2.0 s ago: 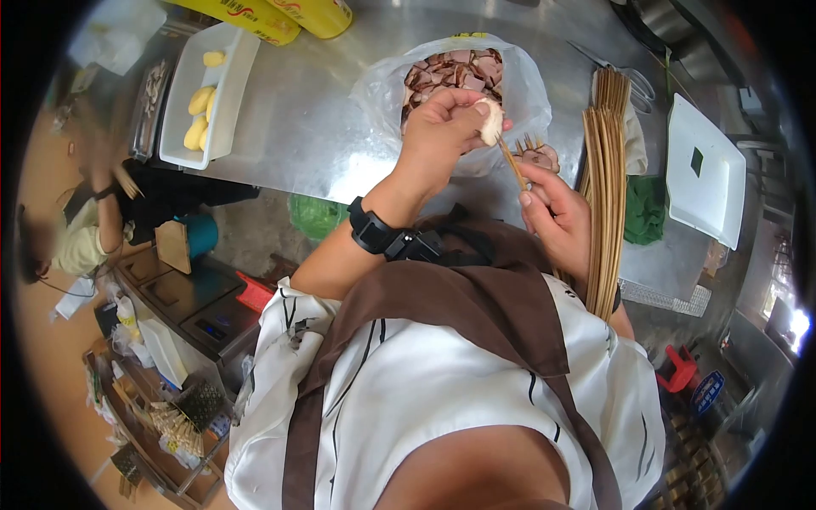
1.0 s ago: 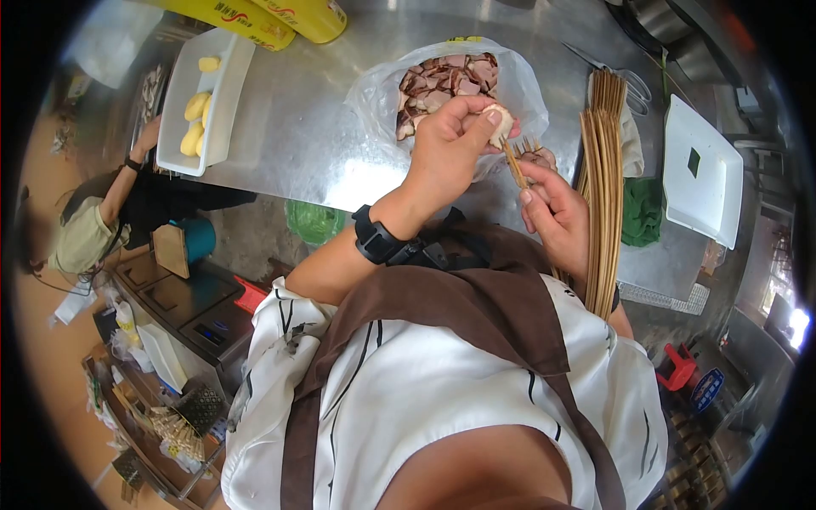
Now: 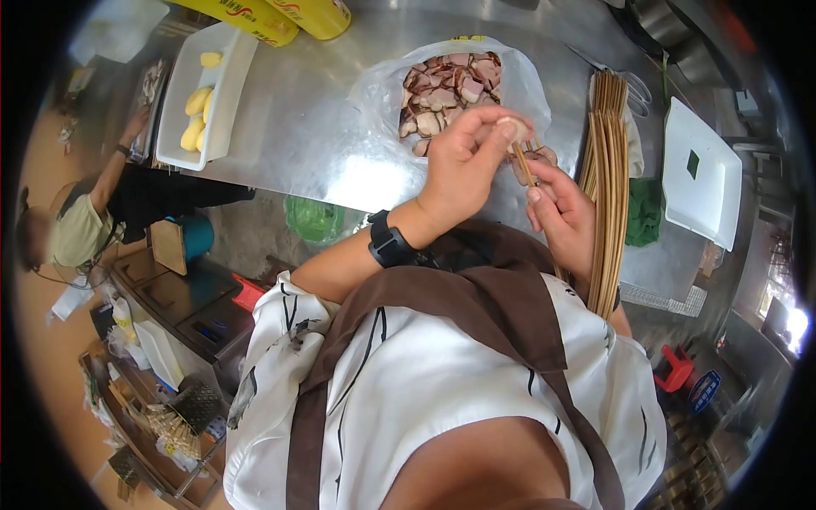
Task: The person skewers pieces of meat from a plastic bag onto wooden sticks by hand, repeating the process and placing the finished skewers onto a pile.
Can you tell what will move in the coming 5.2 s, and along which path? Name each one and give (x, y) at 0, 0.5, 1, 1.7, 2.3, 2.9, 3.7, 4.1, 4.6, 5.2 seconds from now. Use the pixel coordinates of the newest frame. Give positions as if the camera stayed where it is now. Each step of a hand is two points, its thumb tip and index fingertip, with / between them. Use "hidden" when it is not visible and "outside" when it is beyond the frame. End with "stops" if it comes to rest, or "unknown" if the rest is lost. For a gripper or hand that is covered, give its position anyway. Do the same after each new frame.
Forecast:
pale fatty meat slice: (514, 130) (505, 125) (511, 135) (514, 134) (518, 134) (522, 137) (535, 163) (526, 164) (531, 167) (524, 171)
left hand: (508, 127)/(515, 116) (495, 121)/(502, 110) (502, 124)/(514, 118) (497, 124)/(513, 110) (505, 120)/(516, 114) (513, 128)/(512, 121) (527, 156)/(526, 149) (516, 155)/(515, 149) (521, 164)/(512, 139) (522, 173)/(519, 151)

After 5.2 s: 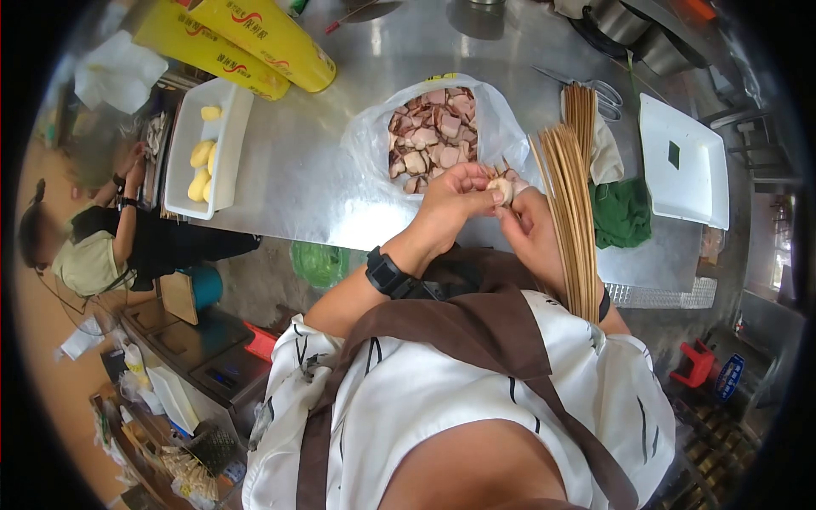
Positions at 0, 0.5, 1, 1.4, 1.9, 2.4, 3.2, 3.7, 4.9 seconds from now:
bundle of bare bamboo skewers: (573, 217) (572, 214) (572, 218) (596, 214) (589, 201) (579, 206) (577, 210) stops
bunch of meat skewers: (509, 185) (504, 181) (503, 193) (511, 182) (495, 187) (491, 190) stops
pale meat slice with brown rind: hidden hidden hidden hidden (411, 162) (417, 162) (415, 165) (444, 162) (462, 159)
pair of bamboo skewers: hidden hidden (544, 200) (514, 215) (506, 208) (501, 212) stops
left hand: (498, 193)/(494, 174) (513, 173)/(504, 135) (529, 163)/(527, 154) (492, 177)/(484, 155) (404, 163)/(397, 157) (412, 168)/(402, 164) (407, 170)/(401, 167) (437, 149)/(435, 142) (454, 154)/(455, 137)
right hand: (505, 209)/(517, 211) (492, 224)/(499, 223) (494, 223)/(497, 218) (530, 196)/(517, 191) (506, 210)/(501, 190) (502, 213)/(495, 199) (501, 217)/(495, 200) stops

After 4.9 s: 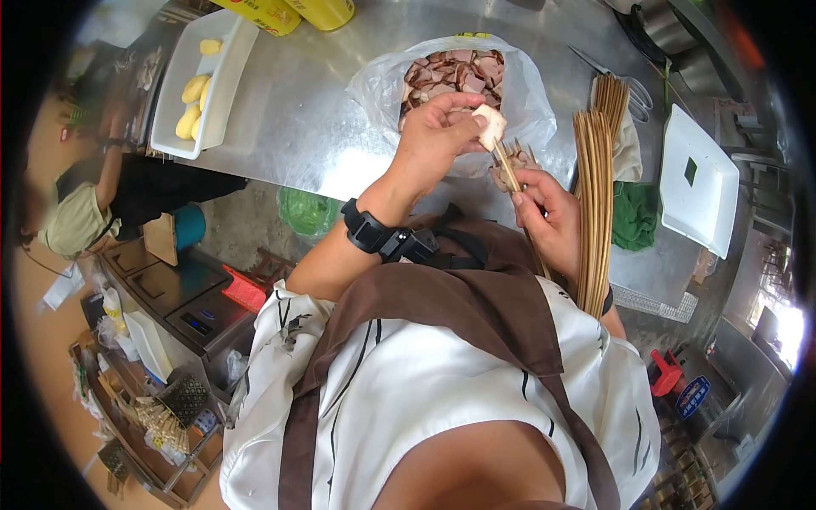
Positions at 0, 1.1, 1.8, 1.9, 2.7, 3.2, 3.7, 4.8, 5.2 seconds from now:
bunch of meat skewers: (514, 170) (516, 169) (517, 167) (517, 167) (517, 170) (520, 169) (521, 168) (535, 165) (534, 159)
pale meat slice with brown rind: (490, 126) (502, 129) (503, 124) (503, 124) (514, 146) (512, 136) (517, 141) (534, 166) (532, 169)
pair of bamboo skewers: (518, 194) (524, 190) (526, 191) (526, 191) (528, 193) (529, 189) (530, 187) (541, 194) (539, 196)
left hand: (482, 119)/(485, 102) (501, 132)/(500, 118) (506, 127)/(504, 100) (503, 124)/(503, 101) (504, 133)/(515, 131) (502, 131)/(512, 120) (514, 134)/(518, 123) (529, 162)/(532, 147) (531, 164)/(534, 148)

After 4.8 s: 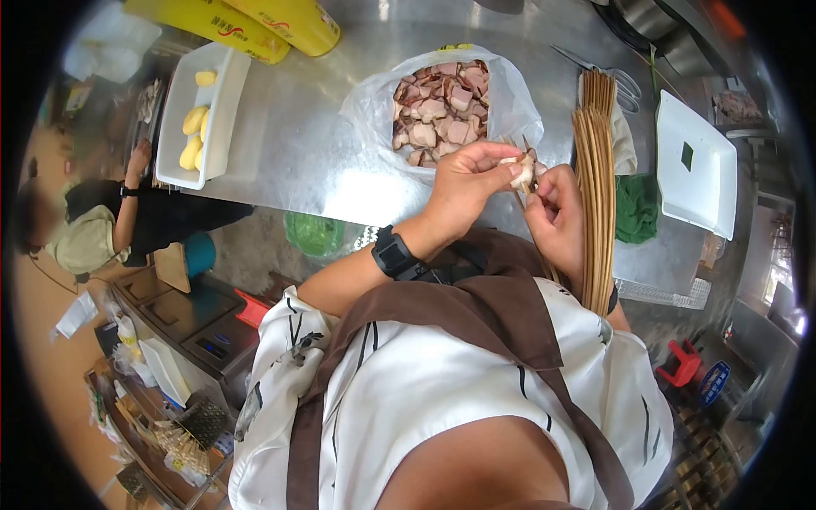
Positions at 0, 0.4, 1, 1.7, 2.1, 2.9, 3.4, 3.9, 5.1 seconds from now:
bundle of bare bamboo skewers: (597, 207) (594, 204) (588, 204) (587, 215) (588, 219) (584, 222) (597, 219) (601, 217) (606, 230)
bunch of meat skewers: (523, 170) (522, 164) (526, 171) (530, 186) (534, 191) (524, 181) (518, 174) (515, 175) (530, 184)
pair of bamboo skewers: hidden hidden hidden hidden (572, 196) (566, 202) (518, 213) (518, 209) (526, 216)
left hand: (516, 168)/(519, 152) (519, 169)/(521, 154) (513, 152)/(499, 116) (558, 155)/(558, 144) (563, 157)/(561, 149) (555, 151)/(554, 150) (498, 167)/(500, 169) (414, 138)/(406, 125) (437, 100)/(427, 95)
right hand: (530, 195)/(541, 193) (530, 195)/(539, 191) (502, 221)/(502, 215) (498, 226)/(497, 218) (499, 226)/(498, 218) (503, 224)/(497, 212) (518, 210)/(512, 193) (519, 214)/(512, 180) (528, 220)/(522, 190)

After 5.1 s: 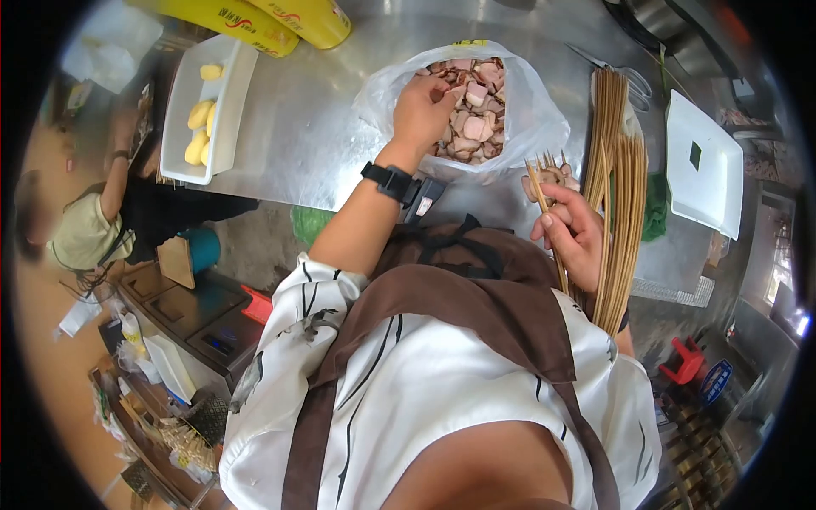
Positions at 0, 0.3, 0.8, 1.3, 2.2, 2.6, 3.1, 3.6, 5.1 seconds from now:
bundle of bare bamboo skewers: (624, 229) (624, 232) (641, 253) (642, 254) (642, 253) (643, 251) (641, 250) stops
bunch of meat skewers: (549, 182) (552, 181) (574, 194) (578, 195) (581, 195) (578, 195) (578, 195) (578, 195) (582, 190)
pink and white meat slice: (453, 96) (486, 110) (540, 142) (556, 148) (568, 164) (569, 167) (569, 173) stops
pair of bamboo skewers: (546, 214) (546, 213) (568, 224) (573, 223) (576, 222) (576, 221) (576, 221) (575, 222) (573, 215)
left hand: (453, 95)/(443, 90) (476, 103)/(479, 94) (529, 129)/(537, 124) (550, 143)/(556, 131) (562, 152)/(570, 142) (563, 155)/(572, 147) (563, 164)/(569, 155) (560, 162)/(570, 155) (562, 166)/(560, 151)
right hand: (548, 218)/(541, 188) (548, 219)/(541, 190) (571, 228)/(564, 199) (577, 228)/(570, 200) (578, 226)/(572, 198) (579, 224)/(574, 195) (579, 223)/(584, 207) (578, 223)/(583, 214) (576, 217)/(588, 217)

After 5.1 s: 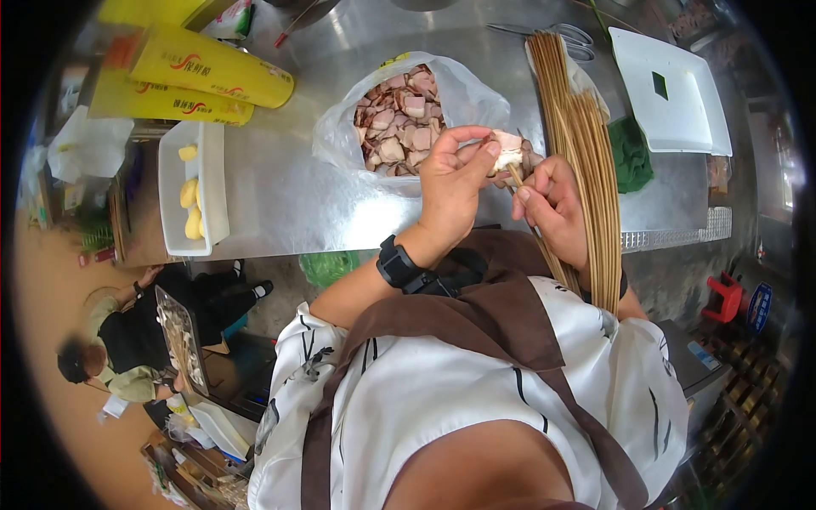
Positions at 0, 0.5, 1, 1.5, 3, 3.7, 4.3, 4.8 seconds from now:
bundle of bare bamboo skewers: (599, 199) (600, 199) (599, 200) (597, 200) (581, 202) (572, 201) (594, 194) (609, 187)
bunch of meat skewers: (523, 162) (524, 157) (525, 156) (513, 155) (515, 170) (513, 175) (512, 154) (506, 164)
pink and white meat slice: (505, 152) (517, 166) (517, 169) (515, 174) (509, 178) hidden hidden hidden
pair of bamboo skewers: hidden hidden hidden hidden hidden (543, 189) (517, 196) (529, 181)
left hand: (492, 146)/(488, 132) (504, 162)/(500, 145) (505, 167)/(499, 148) (507, 172)/(500, 157) (513, 173)/(525, 147) (527, 135)/(523, 131) (484, 152)/(484, 133) (387, 145)/(383, 137)
right hand: (525, 190)/(537, 187) (523, 188)/(539, 183) (528, 200)/(536, 196) (518, 195)/(536, 186) (496, 228)/(495, 224) (489, 220)/(482, 210) (521, 179)/(505, 175) (528, 185)/(514, 155)

